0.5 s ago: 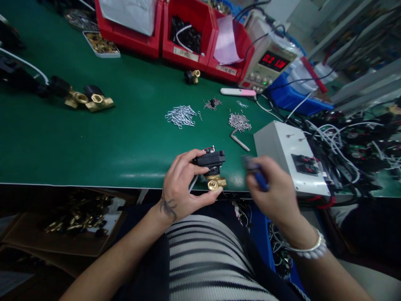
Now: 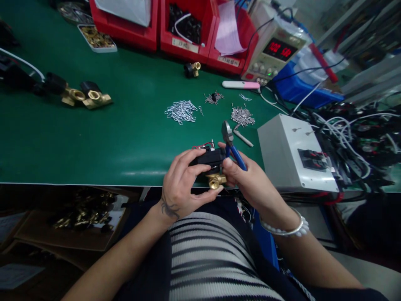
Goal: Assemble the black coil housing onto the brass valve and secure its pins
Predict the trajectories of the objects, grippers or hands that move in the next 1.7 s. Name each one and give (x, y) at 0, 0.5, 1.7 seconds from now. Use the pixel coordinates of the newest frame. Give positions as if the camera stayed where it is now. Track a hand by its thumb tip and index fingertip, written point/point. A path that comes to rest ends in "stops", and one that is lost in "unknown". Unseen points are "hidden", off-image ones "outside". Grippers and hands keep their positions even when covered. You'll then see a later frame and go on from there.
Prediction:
black coil housing with brass valve: (213, 163) (212, 165) (239, 166)
left hand: (219, 183)/(212, 167) (218, 184)/(211, 174) (242, 177)/(225, 146)
right hand: (223, 158)/(215, 149) (212, 166)/(213, 146) (252, 180)/(232, 144)

